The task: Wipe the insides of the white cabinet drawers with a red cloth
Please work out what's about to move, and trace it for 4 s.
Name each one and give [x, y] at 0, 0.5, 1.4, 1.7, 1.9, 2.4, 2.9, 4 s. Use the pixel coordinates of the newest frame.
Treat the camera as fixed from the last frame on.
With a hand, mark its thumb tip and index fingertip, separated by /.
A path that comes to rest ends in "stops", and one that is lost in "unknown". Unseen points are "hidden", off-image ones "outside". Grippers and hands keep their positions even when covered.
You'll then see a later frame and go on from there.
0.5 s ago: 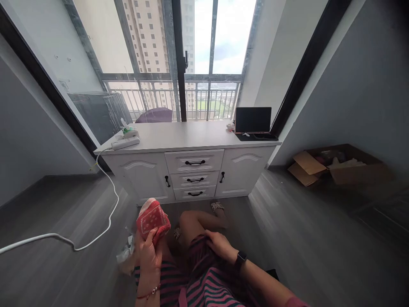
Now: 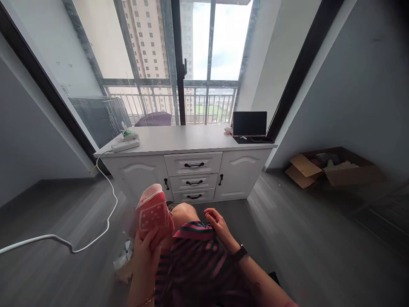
red patterned cloth: [153, 214] [147, 218] [167, 189] [172, 182] [174, 175] [181, 160] [182, 159] [212, 160]
white drawer with black handle: [194, 164] [194, 164] [194, 166] [196, 177] [196, 180] stops
right hand: [205, 216]/[203, 215] [207, 213]/[202, 223] [193, 172]/[193, 170] [195, 183]/[196, 181] [195, 186]/[197, 184] [195, 190]/[197, 187] [195, 190]/[196, 187] [195, 189]/[194, 185]

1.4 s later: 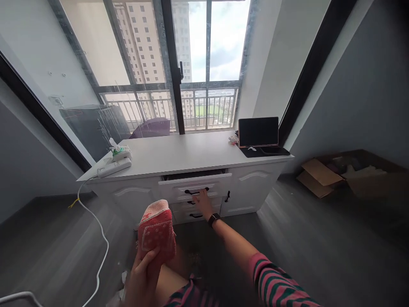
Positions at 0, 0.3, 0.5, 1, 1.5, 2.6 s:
red patterned cloth: [160, 243] [167, 228] [170, 217] [178, 194] [179, 192] [217, 182]
white drawer with black handle: [196, 188] [199, 204] [200, 209] [201, 214] [201, 213] [201, 210]
right hand: [195, 197]/[195, 193] [198, 213]/[199, 209] [198, 217]/[200, 214] [199, 223]/[200, 218] [198, 223]/[200, 218] [198, 222]/[197, 216]

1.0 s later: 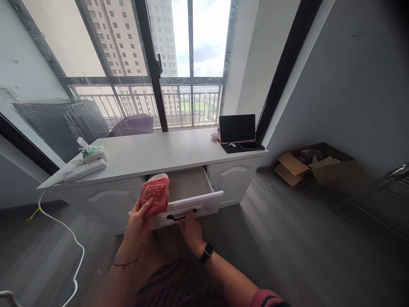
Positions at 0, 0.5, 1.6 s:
red patterned cloth: [155, 194] [157, 192] [198, 179]
left hand: [153, 198]/[150, 193] [155, 195]/[155, 191] [192, 179]/[195, 179]

